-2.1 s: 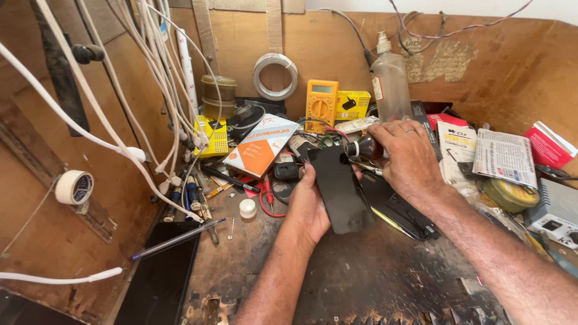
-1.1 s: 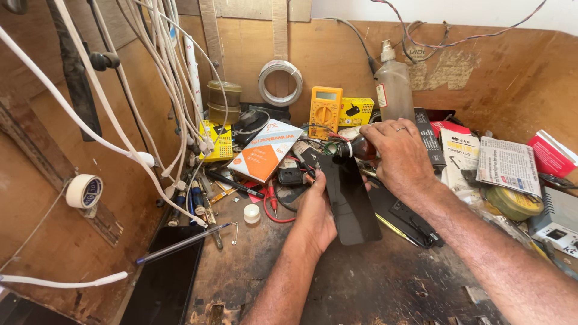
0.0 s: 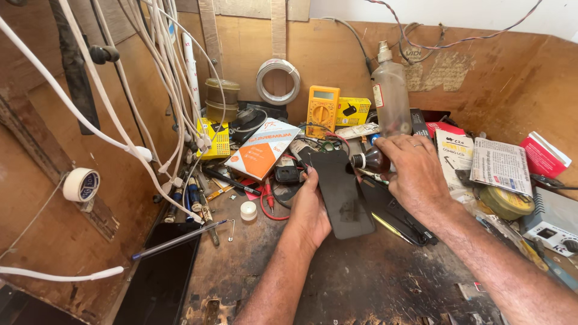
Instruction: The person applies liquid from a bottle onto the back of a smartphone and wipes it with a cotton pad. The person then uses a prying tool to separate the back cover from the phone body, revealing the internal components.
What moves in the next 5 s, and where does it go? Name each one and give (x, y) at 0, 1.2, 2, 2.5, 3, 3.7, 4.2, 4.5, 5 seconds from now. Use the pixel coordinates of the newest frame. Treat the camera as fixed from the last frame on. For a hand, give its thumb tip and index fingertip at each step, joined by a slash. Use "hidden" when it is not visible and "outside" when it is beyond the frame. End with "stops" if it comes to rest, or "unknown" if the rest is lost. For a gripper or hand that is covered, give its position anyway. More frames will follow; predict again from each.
small brown bottle: (375, 161) (376, 167) (347, 149) (346, 149) (351, 148) (350, 148) (343, 153) (342, 158) (344, 171)
left hand: (310, 167)/(343, 165) (312, 166)/(339, 163) (325, 170)/(350, 169) (328, 170)/(350, 169) (326, 171)/(351, 169) (324, 168)/(351, 167) (322, 170)/(348, 164) (320, 170)/(345, 164) (315, 169)/(336, 162)
right hand: (397, 172)/(379, 141) (384, 184)/(377, 148) (357, 158)/(344, 131) (359, 159)/(342, 131) (367, 156)/(349, 130) (366, 158)/(351, 131) (365, 176)/(338, 135) (360, 172)/(336, 137) (367, 179)/(337, 148)

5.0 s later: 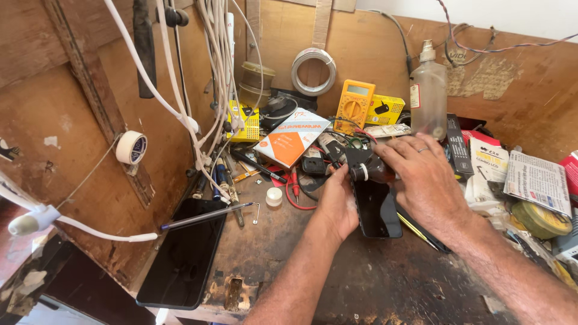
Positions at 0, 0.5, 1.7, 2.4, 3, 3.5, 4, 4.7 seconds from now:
black smartphone: (374, 197) (364, 182) (344, 143) (323, 135) (330, 140) (328, 142) (325, 141) (317, 140)
small brown bottle: (377, 170) (434, 180) (413, 211) (370, 183) (367, 169) stops
left hand: (346, 165)/(368, 160) (334, 152)/(367, 148) (309, 113)/(353, 104) (288, 117)/(319, 102) (296, 118)/(328, 103) (295, 119)/(324, 106) (290, 118)/(320, 105) (279, 122)/(312, 107)
right hand: (403, 180)/(378, 145) (410, 198)/(440, 157) (392, 222)/(423, 194) (355, 187)/(384, 161) (367, 182)/(396, 155) (423, 182)/(422, 177) (425, 165)/(428, 167) (355, 190)/(388, 155)

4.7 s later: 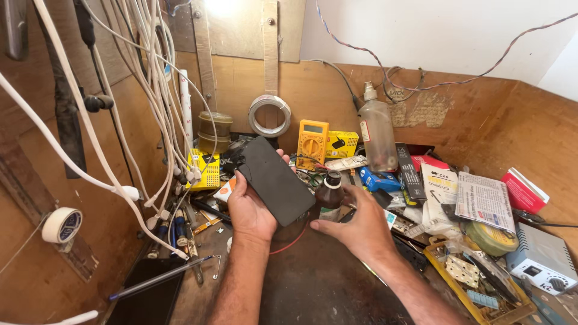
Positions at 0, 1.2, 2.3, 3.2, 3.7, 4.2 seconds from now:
black smartphone: (275, 181) (305, 199) (302, 213) (304, 219) (307, 222) (308, 224)
small brown bottle: (329, 199) (339, 185) stops
small blue and white prying tool: hidden (358, 226) (355, 236) (345, 230) (337, 214) (327, 210)
left hand: (235, 167)/(266, 149) (272, 172)/(309, 164) (282, 172)/(295, 171) (263, 169)/(299, 167) (272, 175)/(299, 171) (270, 177)/(299, 172)
right hand: (315, 225)/(343, 187) (327, 221)/(325, 222) (324, 232)/(323, 229) (354, 214)/(328, 225) (341, 216)/(345, 212) (331, 216)/(333, 203)

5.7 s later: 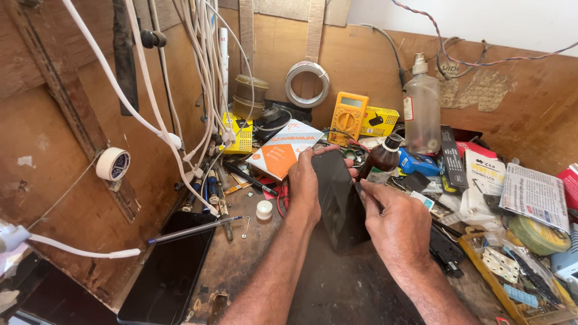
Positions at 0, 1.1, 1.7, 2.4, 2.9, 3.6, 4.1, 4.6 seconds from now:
black smartphone: (341, 200) (343, 199) (353, 205) (356, 208) stops
small blue and white prying tool: (359, 187) (364, 187) (366, 171) (364, 164) (362, 162) (376, 156) (373, 159) (366, 160)
left hand: (308, 148)/(336, 146) (310, 149)/(337, 145) (323, 152)/(353, 150) (323, 153)/(354, 152) (323, 154)/(354, 152) (329, 153)/(361, 151) (329, 155)/(360, 154) (327, 157)/(356, 156)
right hand: (363, 193)/(363, 182) (367, 190)/(365, 181) (370, 175)/(371, 163) (368, 169)/(369, 158) (369, 166)/(368, 158) (374, 160)/(375, 153) (376, 162)/(372, 153) (370, 164)/(371, 154)

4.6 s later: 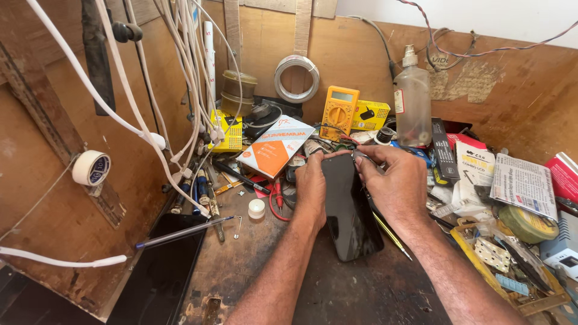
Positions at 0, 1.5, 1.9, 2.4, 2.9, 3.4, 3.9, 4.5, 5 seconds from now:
small blue and white prying tool: (357, 155) (353, 158) (357, 160) (357, 162) (354, 161) (356, 162) (355, 163) (358, 169) (358, 175)
right hand: (361, 159)/(362, 149) (352, 157)/(349, 155) (358, 161)/(356, 160) (358, 162)/(358, 161) (356, 162)/(354, 161) (356, 164)/(357, 161) (357, 166)/(356, 164) (358, 172)/(359, 168) (359, 176)/(358, 175)

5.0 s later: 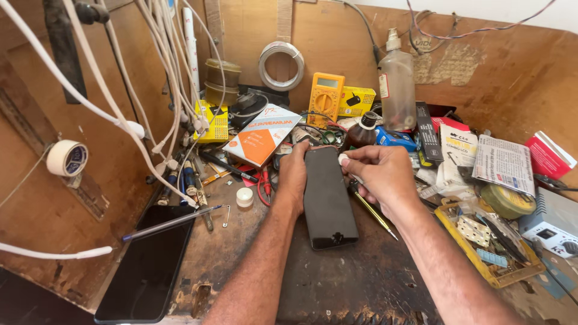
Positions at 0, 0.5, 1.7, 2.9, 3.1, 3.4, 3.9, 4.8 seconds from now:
small blue and white prying tool: (343, 160) (342, 161) (338, 156) (343, 166) (342, 168) (342, 170) (342, 168) (343, 173)
left hand: (304, 141)/(329, 148) (304, 140)/(326, 147) (299, 139)/(318, 143) (300, 138)/(323, 143) stops
right hand: (344, 161)/(343, 160) (342, 162)/(345, 156) (339, 159)/(339, 156) (344, 170)/(346, 162) (343, 173)/(345, 164) (344, 173)/(344, 165) (344, 173)/(343, 171) (344, 177)/(346, 170)

